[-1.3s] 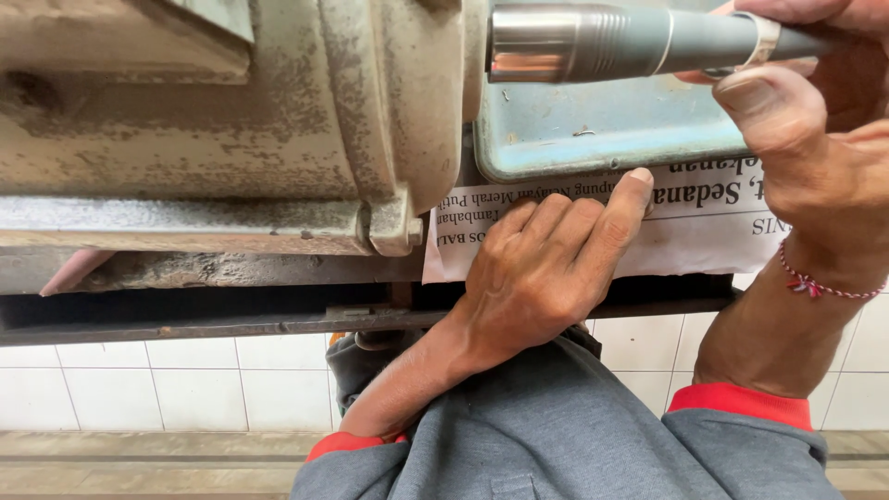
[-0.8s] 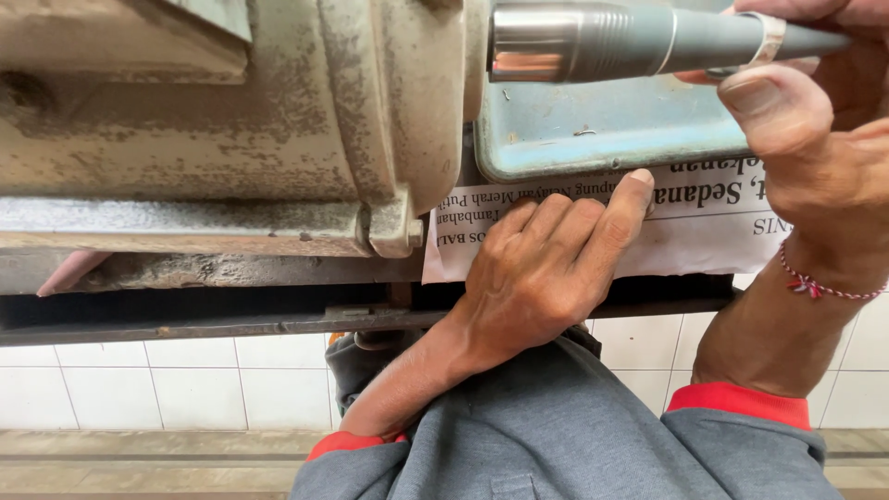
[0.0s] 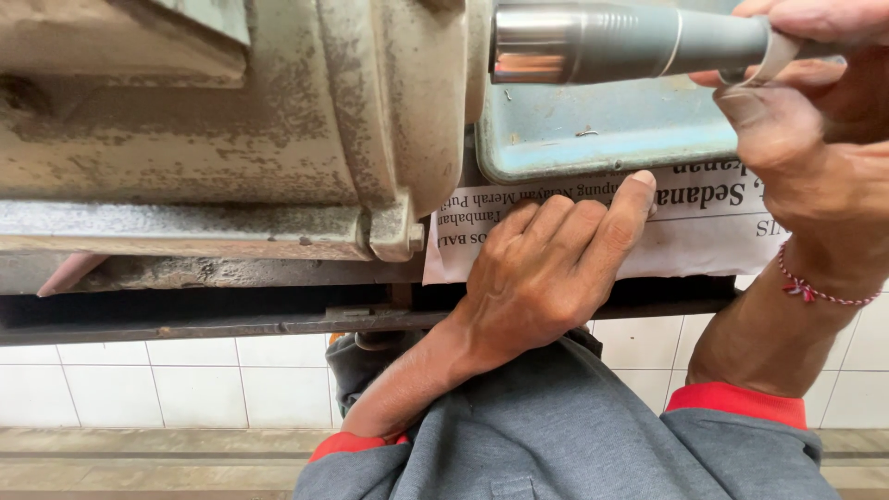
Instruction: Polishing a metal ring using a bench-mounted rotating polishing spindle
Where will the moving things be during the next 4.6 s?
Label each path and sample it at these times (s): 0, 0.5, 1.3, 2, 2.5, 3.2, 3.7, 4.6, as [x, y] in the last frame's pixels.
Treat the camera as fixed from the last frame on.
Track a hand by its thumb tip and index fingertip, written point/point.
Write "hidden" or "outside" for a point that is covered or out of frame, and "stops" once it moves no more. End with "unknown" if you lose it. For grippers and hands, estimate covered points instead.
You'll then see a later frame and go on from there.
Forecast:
silver metal ring: [774, 54] [778, 56] [853, 30] [814, 49] [804, 49] [809, 49] [849, 46] [822, 53]
right hand: [734, 64]/[789, 18] [739, 55]/[775, 26] [867, 45]/[821, 21] [804, 69]/[778, 61] [802, 57]/[793, 21] [801, 72]/[769, 47] [842, 83]/[802, 68] [749, 82]/[735, 88]

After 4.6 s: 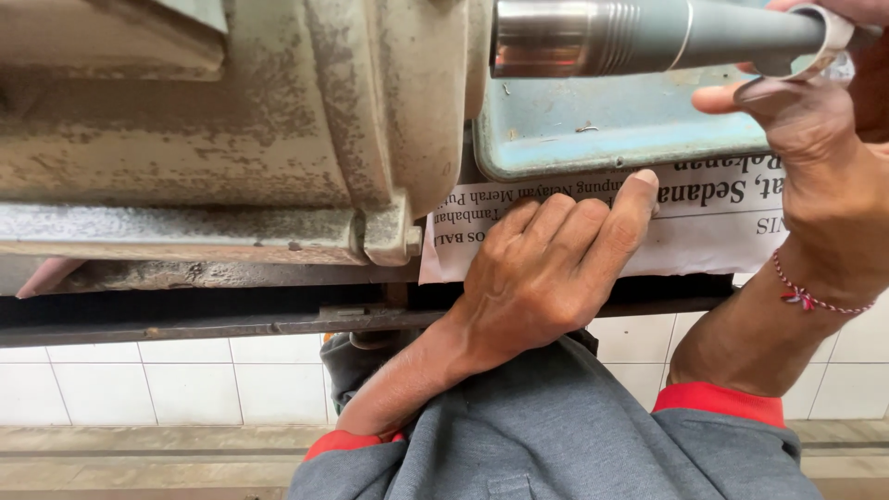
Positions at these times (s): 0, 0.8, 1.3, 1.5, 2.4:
silver metal ring: [825, 46] [813, 40] [814, 47] [812, 47] [805, 39]
left hand: [624, 206]/[639, 174] [621, 207]/[641, 176] [628, 207]/[640, 177] [627, 208]/[646, 168] [634, 207]/[616, 163]
right hand: [750, 75]/[736, 82] [801, 80]/[729, 73] [792, 96]/[741, 73] [801, 85]/[731, 86] [766, 54]/[811, 5]

